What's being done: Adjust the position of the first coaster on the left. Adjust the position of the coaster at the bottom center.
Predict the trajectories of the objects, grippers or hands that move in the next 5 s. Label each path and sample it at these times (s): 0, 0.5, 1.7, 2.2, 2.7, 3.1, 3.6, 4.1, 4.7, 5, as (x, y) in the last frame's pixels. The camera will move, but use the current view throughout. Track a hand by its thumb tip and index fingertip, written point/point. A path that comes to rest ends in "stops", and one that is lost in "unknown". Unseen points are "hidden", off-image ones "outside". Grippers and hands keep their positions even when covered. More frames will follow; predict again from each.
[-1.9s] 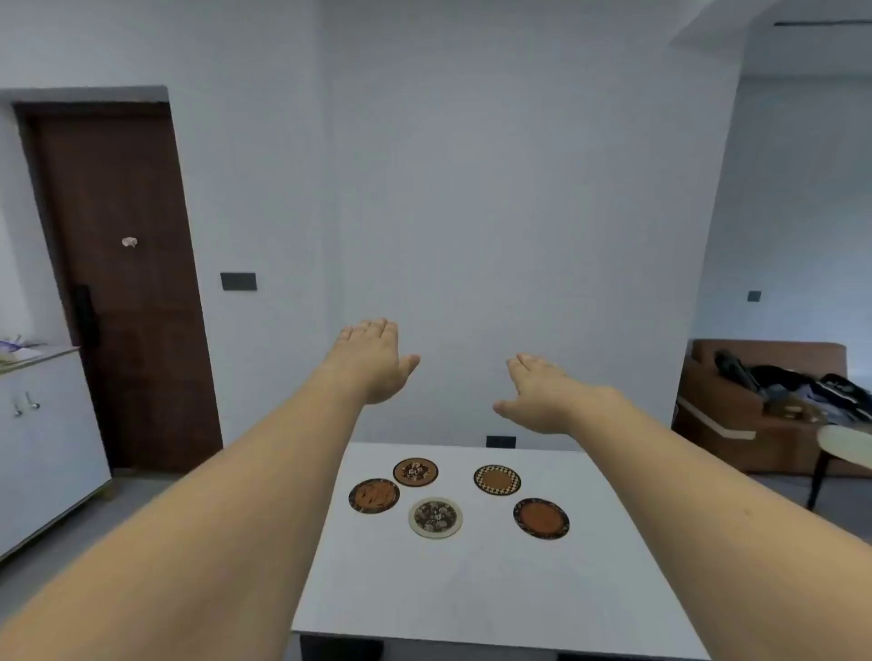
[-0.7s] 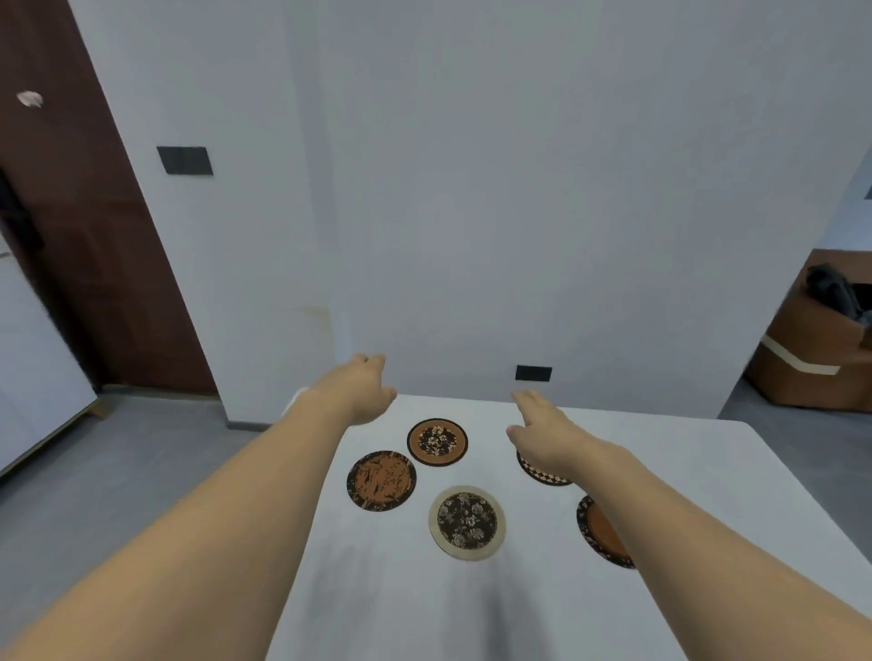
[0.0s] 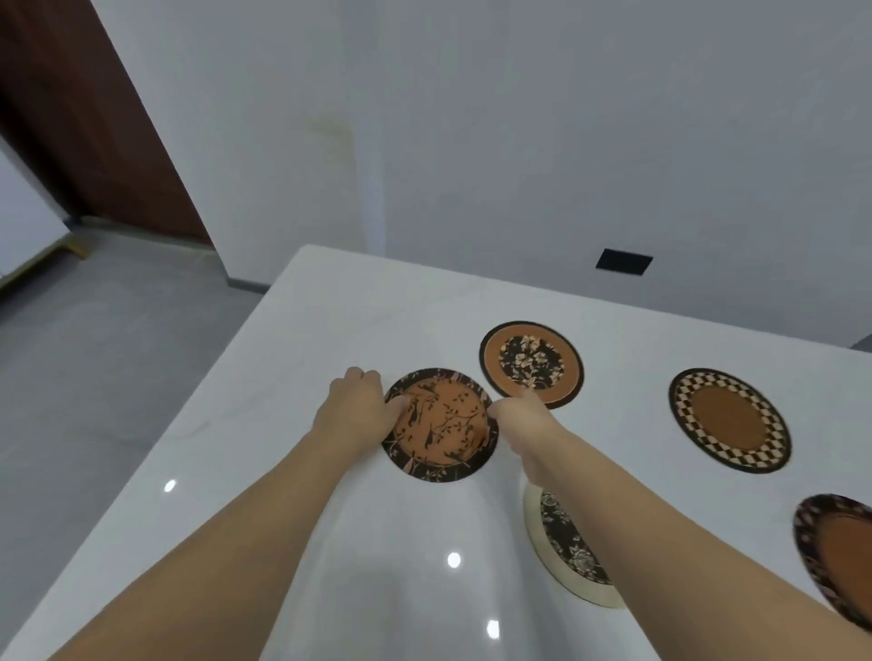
orange bird-and-branch coaster: (440, 424) (375, 416) (256, 419) (255, 415) (255, 415) (253, 415) (249, 413) stops
cream-rimmed dark floral coaster: (575, 545) (575, 545) (575, 545) (575, 545) (575, 545) (575, 545) (575, 545) (575, 545) (583, 524) (586, 523)
left hand: (404, 394)/(376, 388) (331, 364)/(336, 387) (201, 393)/(202, 396) (200, 381)/(204, 389) (195, 389)/(202, 386) (218, 383)/(204, 384) (209, 379)/(193, 371) (439, 422)/(435, 393) (541, 476)/(533, 473) (539, 478)/(536, 478)
right hand: (494, 408)/(514, 395) (430, 382)/(431, 398) (311, 395)/(318, 405) (304, 402)/(317, 416) (303, 405)/(312, 391) (285, 412)/(306, 377) (288, 406)/(304, 375) (548, 428)/(546, 405) (646, 502)/(644, 499) (651, 506)/(649, 498)

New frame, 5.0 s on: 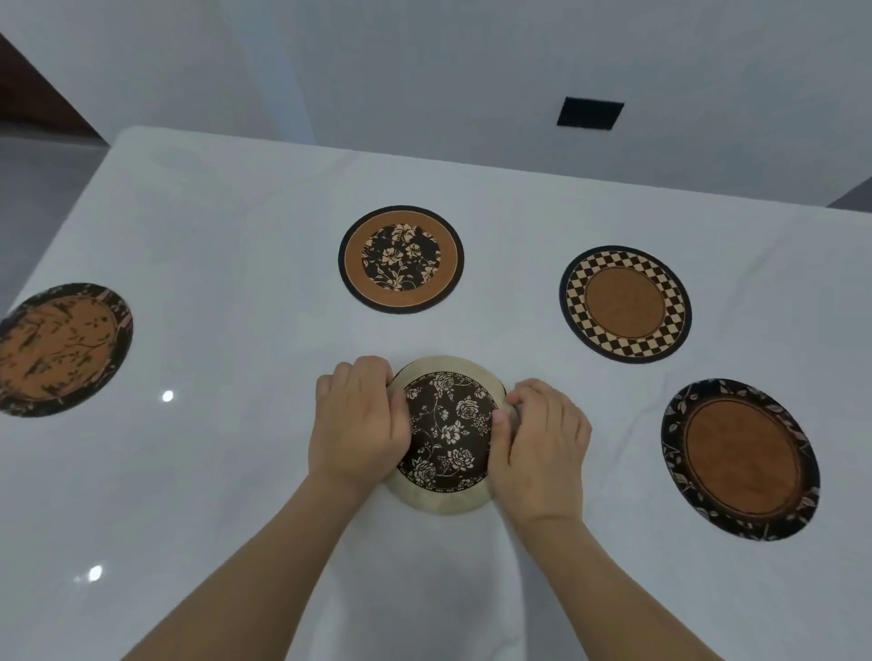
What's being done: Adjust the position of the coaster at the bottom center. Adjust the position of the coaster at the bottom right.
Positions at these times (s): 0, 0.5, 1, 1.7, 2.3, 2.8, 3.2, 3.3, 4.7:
cream-rimmed dark floral coaster: (444, 432) (446, 431) (386, 548) outside outside outside outside outside outside
left hand: (390, 393)/(386, 392) (390, 385)/(388, 379) (301, 528)/(305, 513) outside outside outside outside outside (685, 464)/(646, 434)
right hand: (508, 412)/(510, 403) (506, 408)/(505, 398) (422, 489)/(423, 463) (324, 630)/(318, 634) (321, 636)/(320, 642) (316, 634)/(316, 638) (316, 636)/(317, 631) (317, 635)/(314, 626) (798, 456)/(796, 424)

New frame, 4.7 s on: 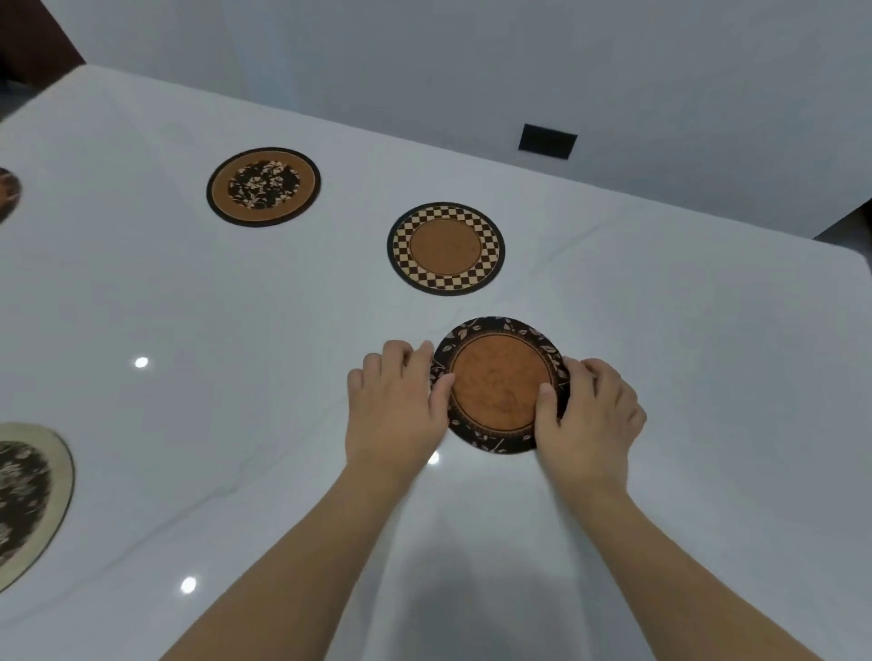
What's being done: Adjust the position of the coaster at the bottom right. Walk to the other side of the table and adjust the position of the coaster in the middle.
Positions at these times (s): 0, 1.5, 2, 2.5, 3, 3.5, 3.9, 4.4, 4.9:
brown coaster with black leaf-patterned rim: (500, 384) (495, 484) outside outside outside outside outside outside outside
left hand: (440, 373)/(423, 350) (412, 446)/(404, 429) (301, 623)/(299, 634) (302, 625)/(305, 627) (295, 641)/(294, 653) (301, 646)/outside (312, 652)/(312, 589) unknown
right hand: (552, 387)/(567, 365) (570, 461)/(574, 465) (486, 638)/(473, 602) (492, 645)/(475, 593) outside/(459, 628) outside/(457, 635) (497, 658)/(480, 618) outside unknown

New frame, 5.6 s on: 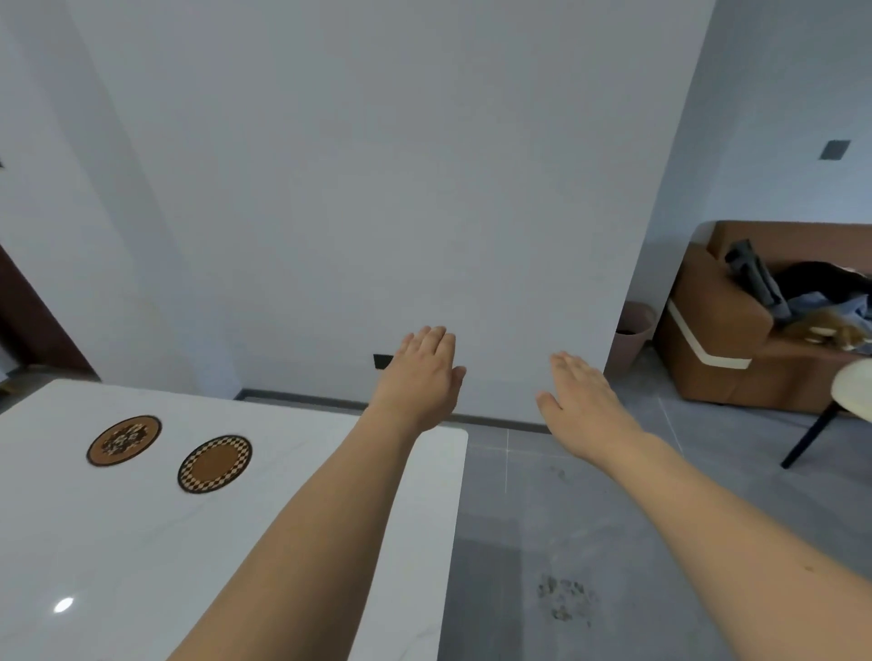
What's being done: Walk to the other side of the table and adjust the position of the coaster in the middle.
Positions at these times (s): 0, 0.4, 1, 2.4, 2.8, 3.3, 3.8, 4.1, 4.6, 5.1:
left hand: (458, 364)/(446, 333) (487, 295)/(476, 274) (535, 232)/(523, 216) (411, 222)/(396, 216) (342, 255)/(326, 255) (304, 263)/(287, 264) (249, 284)/(231, 287) (223, 302)/(204, 308) (213, 387)/(195, 403) (229, 466)/(222, 493)
right hand: (543, 389)/(555, 350) (548, 315)/(555, 288) (593, 254)/(597, 234) (453, 226)/(446, 216) (382, 244)/(371, 235) (340, 246)/(329, 241) (284, 264)/(272, 260) (253, 282)/(239, 280) (221, 355)/(200, 361) (202, 439)/(178, 453)

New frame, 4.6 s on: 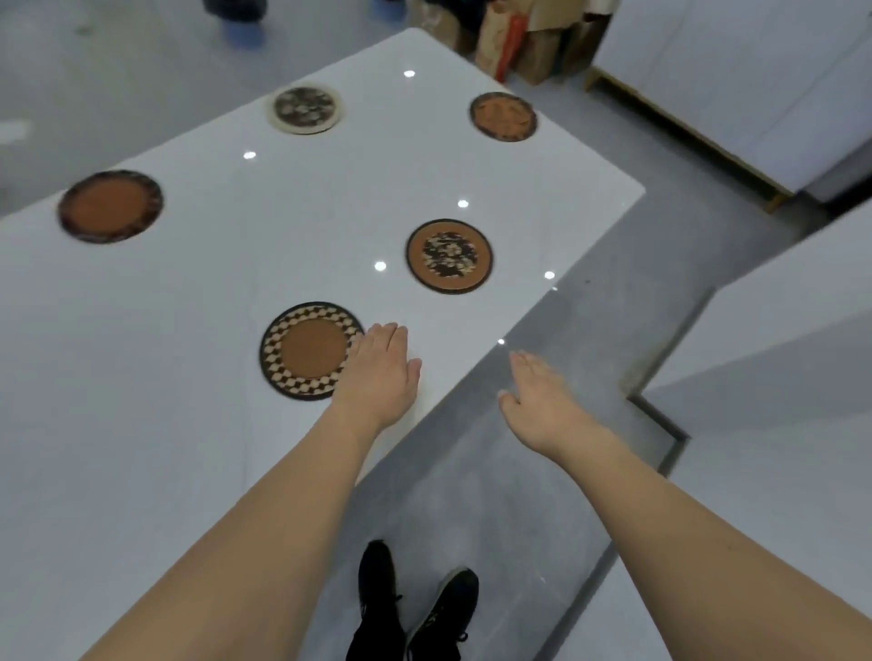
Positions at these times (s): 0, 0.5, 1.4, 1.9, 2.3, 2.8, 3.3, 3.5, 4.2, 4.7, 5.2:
checkered-rim coaster: (313, 350) (312, 350) (313, 368) (316, 394) (317, 416) (316, 426) (316, 431) (317, 434) (308, 442) (302, 445) (304, 450)
left hand: (414, 356)/(400, 325) (265, 358)/(245, 343) (266, 359)/(258, 344) (259, 359)/(258, 366) (257, 389)/(255, 394) (252, 392)/(253, 402) (260, 399)/(254, 410) (262, 403)/(257, 415) (244, 410)/(246, 417) (238, 414)/(239, 423) (239, 419)/(240, 427)
right hand: (503, 384)/(516, 346) (336, 329)/(344, 300) (338, 322)/(340, 330) (334, 334)/(343, 344) (336, 360)/(344, 365) (337, 369)/(344, 374) (332, 371)/(346, 378) (329, 372)/(347, 381) (321, 387)/(338, 386) (325, 389)/(337, 390) (326, 394)/(338, 394)

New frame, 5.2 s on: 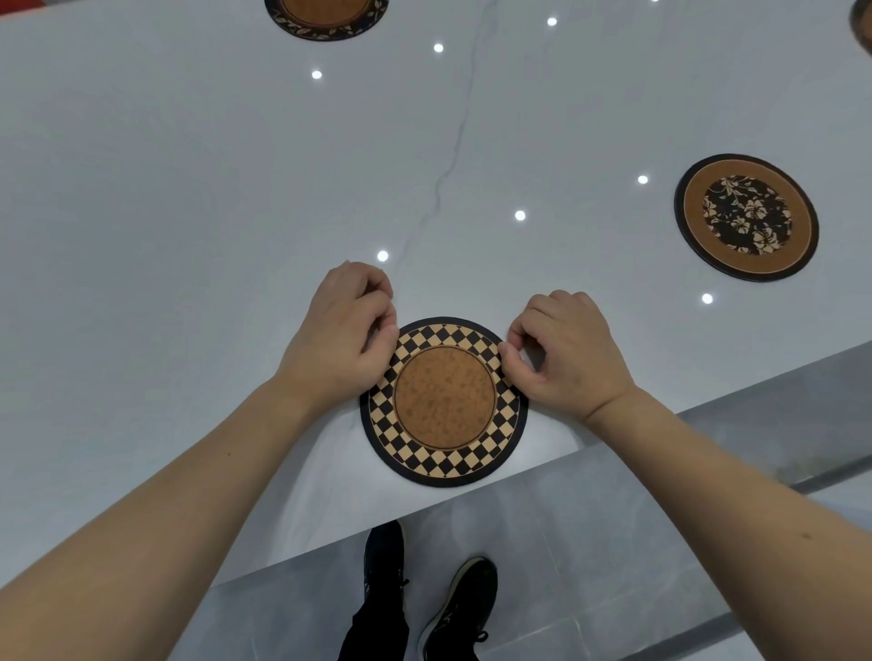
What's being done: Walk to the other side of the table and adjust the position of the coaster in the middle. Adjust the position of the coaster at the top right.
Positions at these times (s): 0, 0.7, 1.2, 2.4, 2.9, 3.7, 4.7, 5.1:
checkered-rim coaster: (444, 399) (445, 406) (444, 406) (436, 379) stops
orange-ringed black floral coaster: (747, 217) (747, 217) (747, 217) (749, 216) (727, 228) (737, 257) (772, 282) (777, 284)
left hand: (387, 323)/(383, 334) (386, 329)/(382, 338) (388, 324)/(384, 335) (695, 194)/(664, 170) (699, 171)/(692, 166) (699, 191)/(683, 205) (730, 223)/(725, 232) (733, 224)/(725, 236)
right hand: (504, 342)/(518, 349) (505, 347)/(520, 352) (505, 348)/(520, 353) (811, 211)/(814, 189) (794, 192)/(785, 171) (802, 199)/(792, 199) (835, 217)/(830, 212) (835, 226)/(840, 223)

